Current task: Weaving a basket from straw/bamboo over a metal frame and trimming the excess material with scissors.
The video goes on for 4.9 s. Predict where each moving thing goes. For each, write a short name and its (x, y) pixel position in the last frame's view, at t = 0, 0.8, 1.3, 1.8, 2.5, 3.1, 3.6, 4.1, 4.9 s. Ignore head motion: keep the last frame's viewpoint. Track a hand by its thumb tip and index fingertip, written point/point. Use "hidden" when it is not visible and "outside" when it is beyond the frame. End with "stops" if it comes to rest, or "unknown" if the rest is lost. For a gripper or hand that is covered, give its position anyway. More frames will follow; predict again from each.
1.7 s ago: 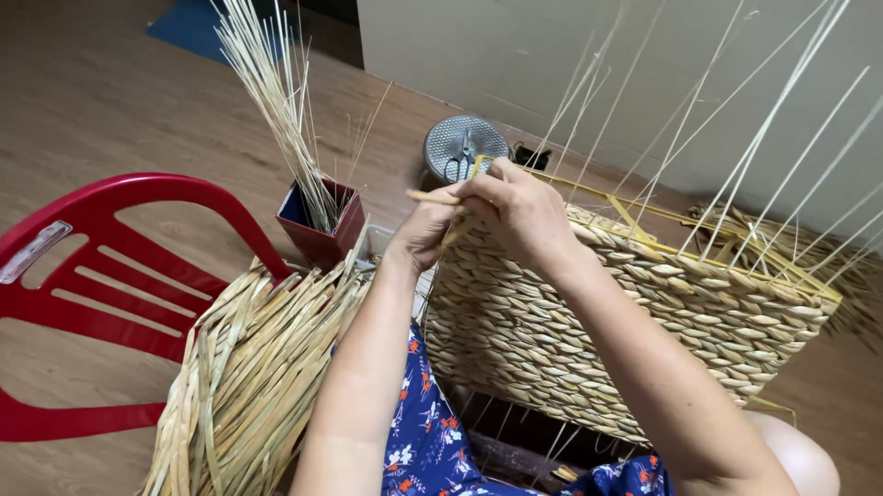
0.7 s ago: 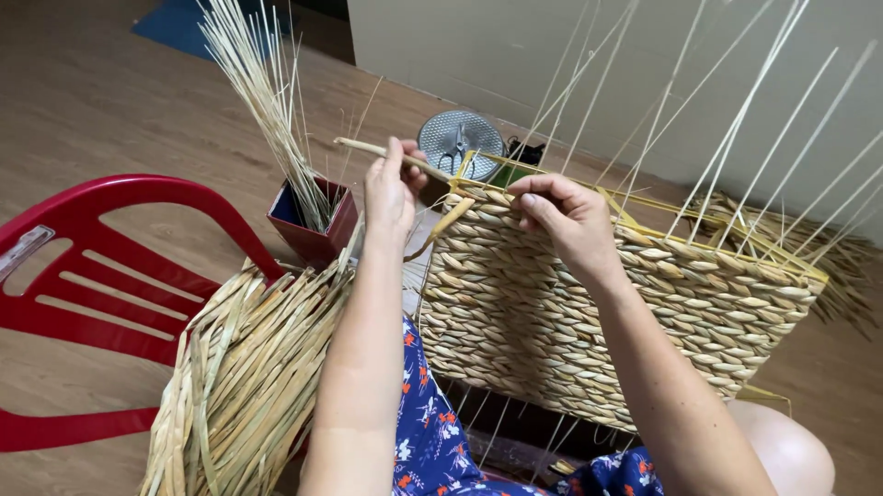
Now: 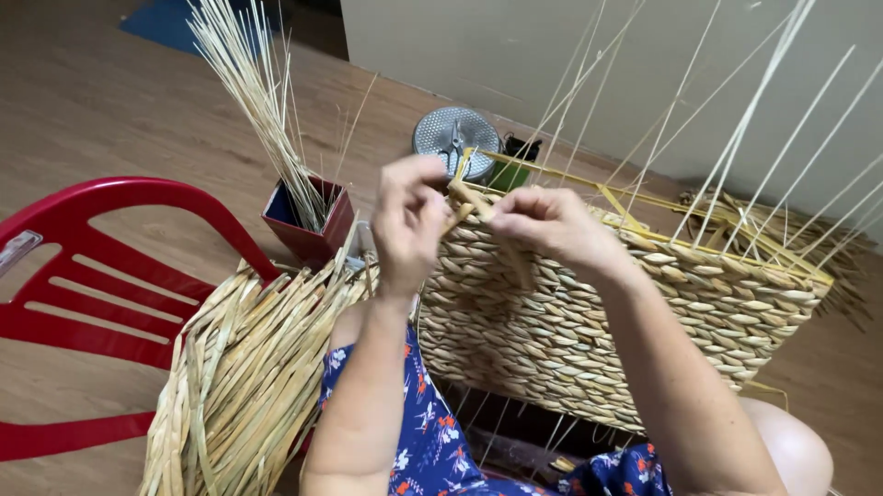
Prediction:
flat straw weaving strand: (494, 223) (383, 145) (470, 214) (468, 232) (450, 184) (442, 191) (454, 204) (481, 204) (485, 206)
left hand: (446, 206)/(449, 182) (443, 177)/(458, 175) (458, 193)/(459, 173) (454, 197)/(458, 173) (438, 179)/(442, 173) (434, 181)/(441, 176) (450, 202)/(442, 192) (441, 211)/(439, 200) (450, 232)/(432, 220)
right hand: (499, 225)/(495, 227) (480, 212)/(481, 201) (501, 186)/(491, 203) (473, 252)/(477, 243) (453, 188)/(454, 168) (456, 204)/(462, 191) (483, 198)/(463, 195) (508, 187)/(502, 184) (522, 198)/(498, 199)

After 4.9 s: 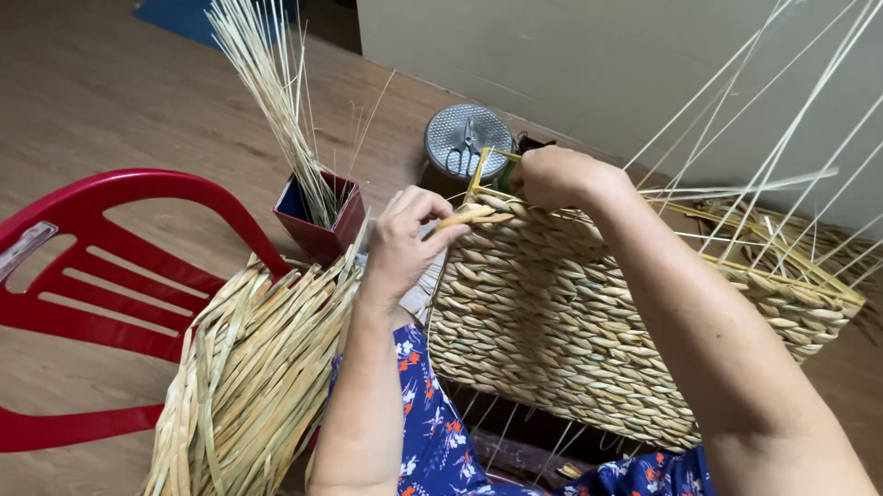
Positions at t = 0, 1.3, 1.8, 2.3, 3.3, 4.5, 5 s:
flat straw weaving strand: (499, 201) (497, 167) (541, 98) (542, 95) (543, 104) (464, 153) (472, 104)
left hand: (465, 228)/(446, 215) (460, 181)/(473, 183) (487, 195)/(496, 191) (494, 198)/(499, 194) (495, 203)/(492, 193) (470, 194)/(462, 173) (490, 200)/(484, 174)
right hand: (538, 193)/(512, 195) (506, 164)/(510, 154) (578, 49)/(578, 47) (519, 107)/(518, 117) (514, 147)/(511, 143) (476, 163)/(479, 154) outside

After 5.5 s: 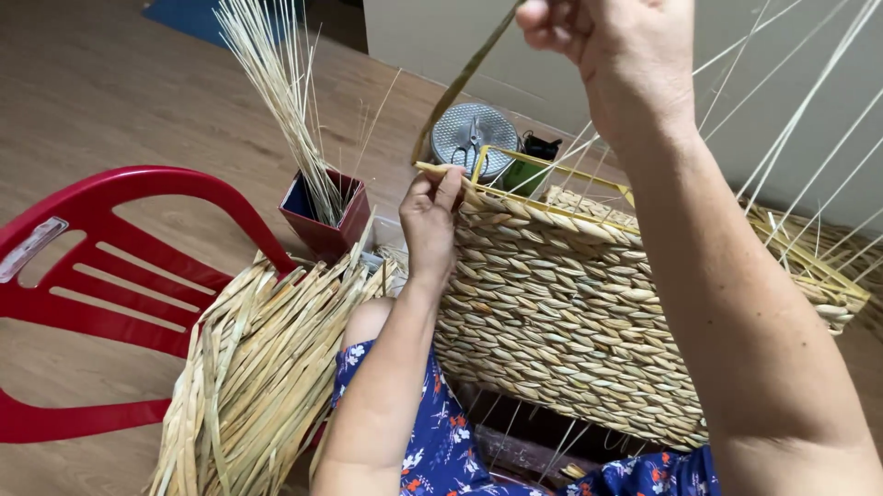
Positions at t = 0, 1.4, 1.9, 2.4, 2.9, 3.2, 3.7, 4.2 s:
flat straw weaving strand: (448, 96) (511, 144) (514, 133) (534, 97) (527, 141) (510, 179) (539, 100) (532, 114)
left hand: (453, 173)/(458, 171) (469, 183)/(485, 190) (480, 197)/(477, 174) (484, 200)/(478, 174) (466, 186)/(474, 185) (476, 192)/(477, 186) (486, 199)/(474, 180) (488, 202)/(473, 180)
right hand: outside (527, 126)/(534, 116) (538, 144)/(550, 141) outside/(600, 20) (566, 111)/(554, 54) (527, 182)/(525, 176) (589, 12)/(593, 19) (515, 115)/(510, 123)

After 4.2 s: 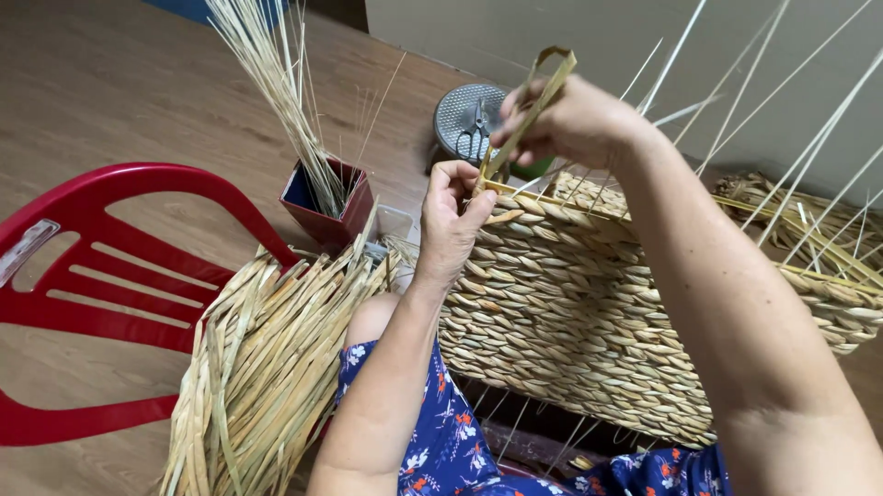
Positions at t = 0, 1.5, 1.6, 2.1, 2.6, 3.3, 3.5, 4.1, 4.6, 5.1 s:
flat straw weaving strand: (538, 102) (404, 176) (406, 172) (422, 175) (494, 101) (447, 76) (466, 115) (477, 145) (474, 147) (469, 147)
left hand: (492, 194)/(476, 172) (365, 183)/(363, 171) (355, 181)/(356, 166) (469, 178)/(470, 168) (479, 184)/(479, 165) (470, 154)/(477, 165) (474, 153)/(476, 155) (490, 187)/(499, 182) (488, 180)/(498, 177) (475, 180)/(462, 164)
right hand: (521, 103)/(515, 112) (489, 173)/(473, 111) (472, 189)/(461, 133) (484, 204)/(486, 165) (511, 39)/(520, 34) outside (584, 118)/(565, 106) (514, 202)/(542, 154) (509, 161)/(514, 144) (525, 172)/(510, 133)

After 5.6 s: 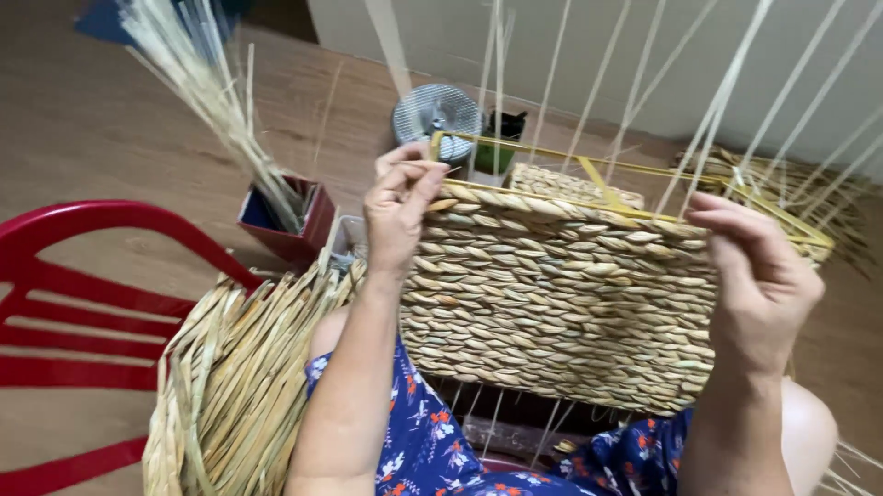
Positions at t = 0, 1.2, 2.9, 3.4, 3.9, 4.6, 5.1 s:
woven straw basket on yellow metal frame: (579, 287) (547, 267) hidden (514, 277) (551, 314) (552, 300) (555, 290)
large metal scissors: hidden hidden (708, 399) outside (619, 331) (527, 281) (477, 227)
left hand: (440, 176)/(439, 171) (393, 229)/(394, 204) unknown
right hand: (714, 234)/(705, 219) (794, 303)/(772, 286) (708, 401)/(715, 399) outside (632, 376)/(646, 324) (549, 319)/(548, 271) (512, 272)/(492, 218)

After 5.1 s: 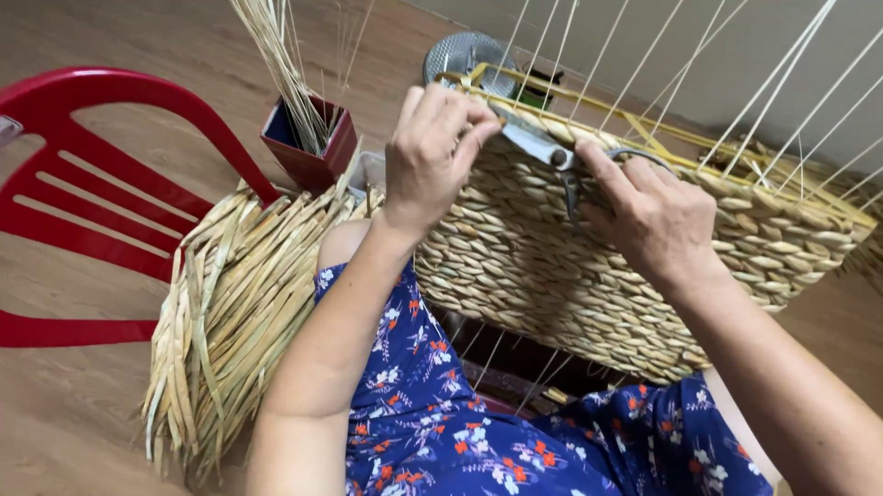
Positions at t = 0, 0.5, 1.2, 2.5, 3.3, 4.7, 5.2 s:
woven straw basket on yellow metal frame: (621, 241) (625, 227) (628, 230) (600, 230) (642, 242) stops
large metal scissors: (560, 158) (630, 264) (572, 279) (839, 288) (803, 328) (534, 265) (522, 268)
left hand: (494, 122)/(482, 117) (436, 213)/(434, 203) (510, 243)/(512, 236) (440, 198)/(436, 175) (470, 239)/(469, 223) (478, 227)/(476, 220) (468, 222)/(468, 217)
right hand: (585, 213)/(583, 147) (642, 305)/(655, 252) (593, 311)/(592, 265) (802, 296)/(820, 285) (767, 328)/(819, 318) (553, 300)/(557, 256) (540, 310)/(546, 262)

